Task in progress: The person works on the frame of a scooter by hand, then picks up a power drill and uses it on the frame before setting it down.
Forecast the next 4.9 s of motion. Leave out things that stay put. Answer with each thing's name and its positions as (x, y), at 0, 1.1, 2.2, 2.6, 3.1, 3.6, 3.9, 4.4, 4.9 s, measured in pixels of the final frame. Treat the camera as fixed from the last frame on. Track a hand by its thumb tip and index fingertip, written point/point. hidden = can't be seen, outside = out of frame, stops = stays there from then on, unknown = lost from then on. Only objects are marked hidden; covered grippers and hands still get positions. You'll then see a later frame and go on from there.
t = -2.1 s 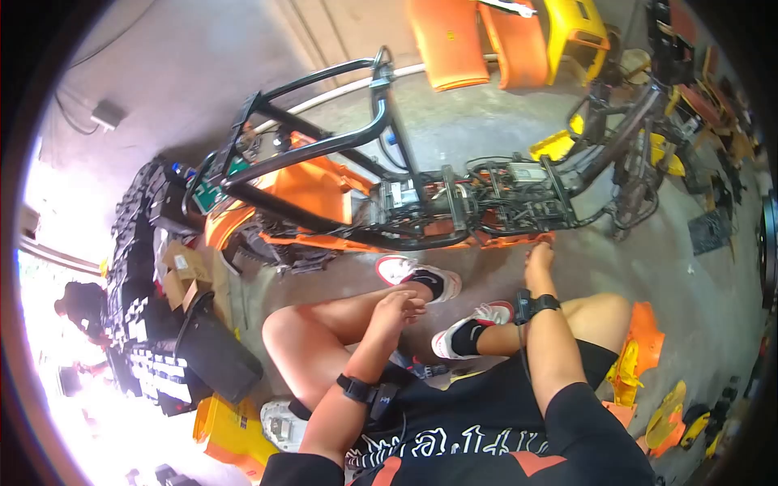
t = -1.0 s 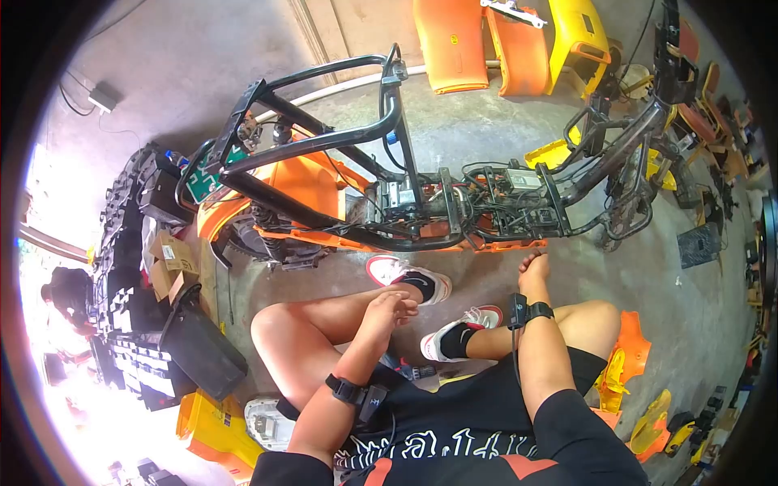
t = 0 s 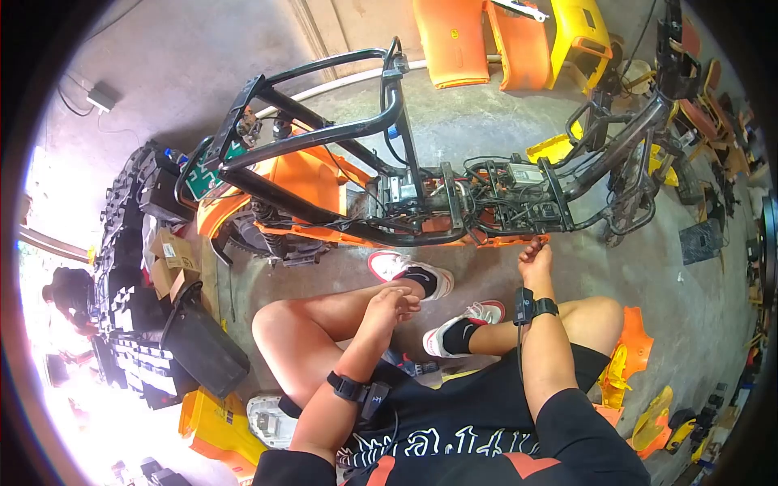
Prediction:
blue and black cordless power drill: (408, 366) (408, 366) (408, 366) (408, 366) (406, 357) (404, 348) (381, 341) (354, 380) (384, 342)
left hand: (401, 290)/(410, 289) (404, 290)/(412, 293) (409, 346)/(414, 336) (397, 340)/(405, 336) (405, 351)/(411, 348) (382, 326)/(386, 320) (338, 350)/(346, 322) (387, 402)/(379, 347) (411, 383)/(401, 356)
right hand: (545, 243)/(538, 241) (525, 243)/(522, 248) (456, 240)/(453, 215) (401, 267)/(402, 249) (405, 286)/(415, 279) (420, 259)/(432, 258) (466, 228)/(468, 229) (422, 412)/(366, 331) (369, 363)/(368, 328)

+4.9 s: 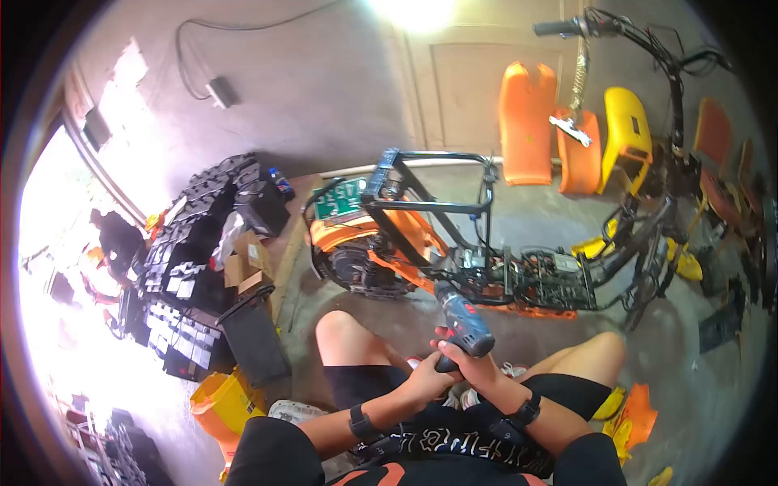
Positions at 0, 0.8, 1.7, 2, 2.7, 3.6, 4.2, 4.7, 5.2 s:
blue and black cordless power drill: (462, 328) (478, 341) stops
left hand: (462, 377)/(457, 362) (487, 381)/(488, 373) (472, 378)/(474, 366) (473, 375)/(475, 364) (477, 368)/(476, 357) (466, 369)/(466, 361) (463, 371)/(464, 361) (472, 368)/(474, 357) (473, 370)/(473, 358)
right hand: (445, 346)/(446, 328) (465, 359)/(477, 334) (463, 358)/(477, 331) (466, 354)/(479, 328) (474, 349)/(477, 334) stops

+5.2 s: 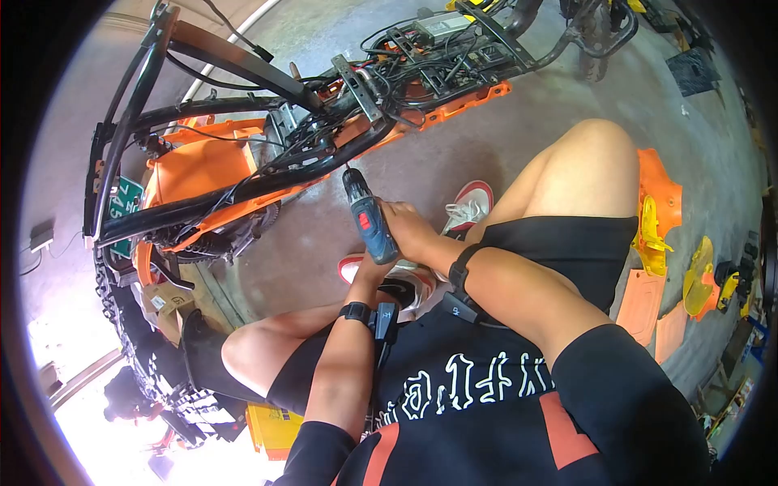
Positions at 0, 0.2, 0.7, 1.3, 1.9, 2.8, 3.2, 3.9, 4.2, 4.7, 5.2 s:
blue and black cordless power drill: (371, 222) (368, 221) (372, 221) (375, 221) (379, 219) (419, 237) (422, 226) (446, 201) (451, 195) (457, 193) (460, 193)
left hand: (410, 249)/(401, 228) (412, 249)/(402, 228) (410, 244)/(401, 224) (405, 239)/(397, 217) (397, 257)/(384, 233) (389, 278)/(366, 242) (353, 231)/(342, 213) (442, 241)/(422, 195) (447, 232)/(427, 187) (451, 231)/(432, 187) (457, 230)/(438, 189)
right hand: (385, 225)/(377, 202) (384, 226)/(378, 206) (386, 228)/(380, 203) (387, 224)/(380, 208) (398, 240)/(381, 228) (399, 208)/(402, 213) (410, 197)/(410, 207) (432, 174)/(434, 185) (438, 167)/(440, 179) (444, 165)/(445, 176) (448, 166)/(453, 174)

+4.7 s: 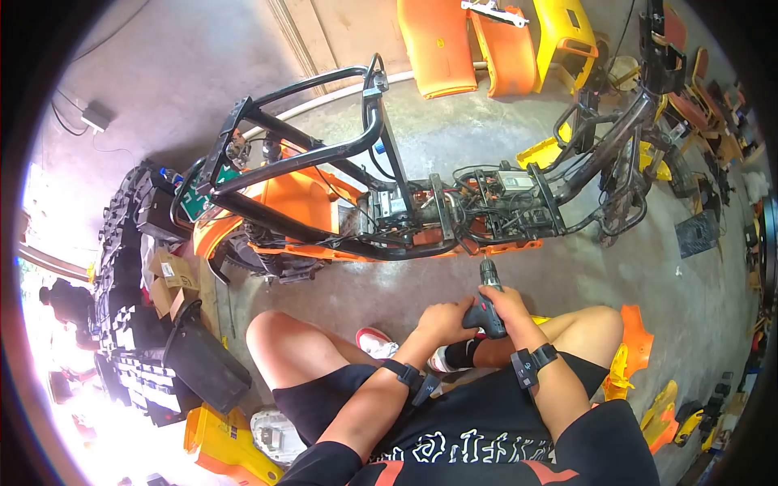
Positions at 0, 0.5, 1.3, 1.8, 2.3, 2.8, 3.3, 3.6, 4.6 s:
right hand: (484, 288)/(482, 295) (485, 289)/(485, 295) (483, 289)/(490, 296) (483, 287)/(488, 296) (484, 286)/(490, 295) (484, 286)/(495, 292) (485, 286)/(495, 291) (485, 285)/(494, 291) (514, 269)/(498, 277)

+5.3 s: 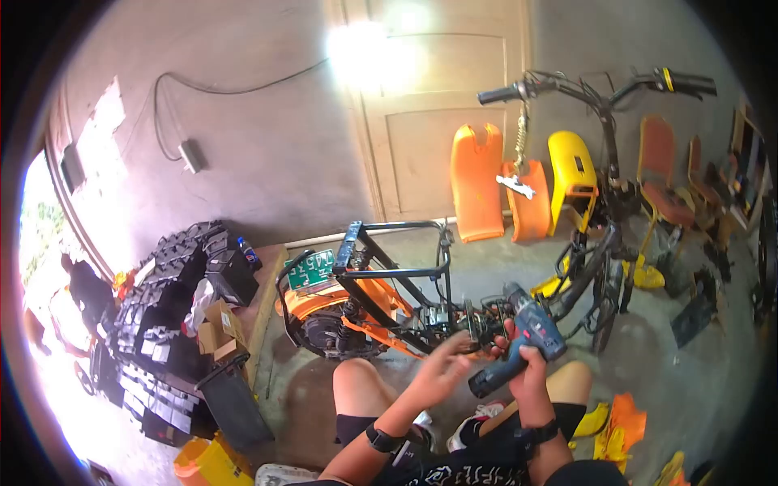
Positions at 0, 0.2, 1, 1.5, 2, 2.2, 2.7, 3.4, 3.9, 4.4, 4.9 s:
blue and black cordless power drill: (525, 333) (517, 337) (543, 369) (536, 372) (536, 372) (536, 372) (539, 374) (523, 368) (535, 372) stops
left hand: (466, 367)/(468, 337) (441, 356)/(459, 343) (477, 352)/(479, 350) (457, 354)/(459, 355) (454, 353)/(456, 353) (454, 352)/(456, 353) (458, 355)/(459, 355) stops
right hand: (524, 348)/(518, 322) (520, 341)/(512, 323) (554, 365)/(546, 358) (547, 369)/(541, 363) (547, 368)/(540, 363) (547, 369)/(541, 363) (540, 370)/(537, 362) (464, 330)/(458, 325) (541, 371)/(539, 365) (546, 372)/(540, 368) (547, 375)/(542, 373)

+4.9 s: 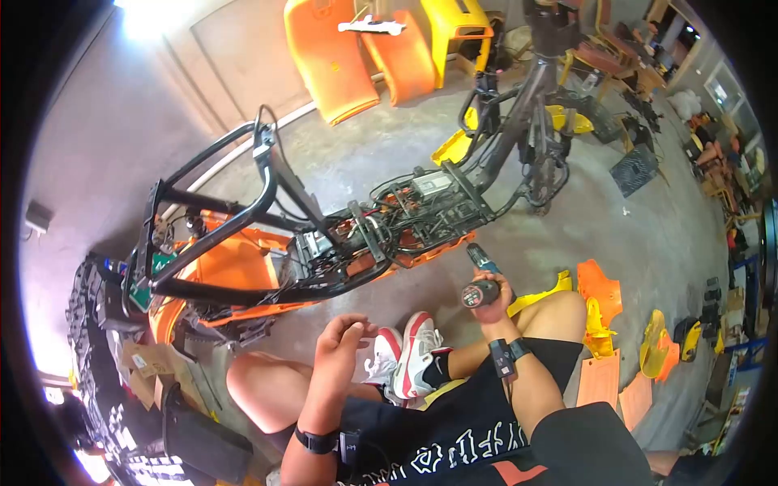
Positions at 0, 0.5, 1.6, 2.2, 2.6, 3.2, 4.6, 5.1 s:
blue and black cordless power drill: (483, 281) (486, 278) (482, 278) (482, 279) (481, 278) (481, 277) (189, 470) (283, 460)
left hand: (358, 327)/(365, 321) (360, 329)/(367, 325) (354, 327)/(363, 321) (366, 323)/(369, 318) (353, 324)/(359, 319) (361, 324)/(367, 318) outside (296, 464)/(304, 471)
right hand: (497, 274)/(488, 271) (501, 270)/(488, 261) (494, 271)/(488, 269) (492, 273)/(483, 262) (477, 281)/(465, 273) (491, 272)/(479, 259) outside (530, 323)/(510, 313)

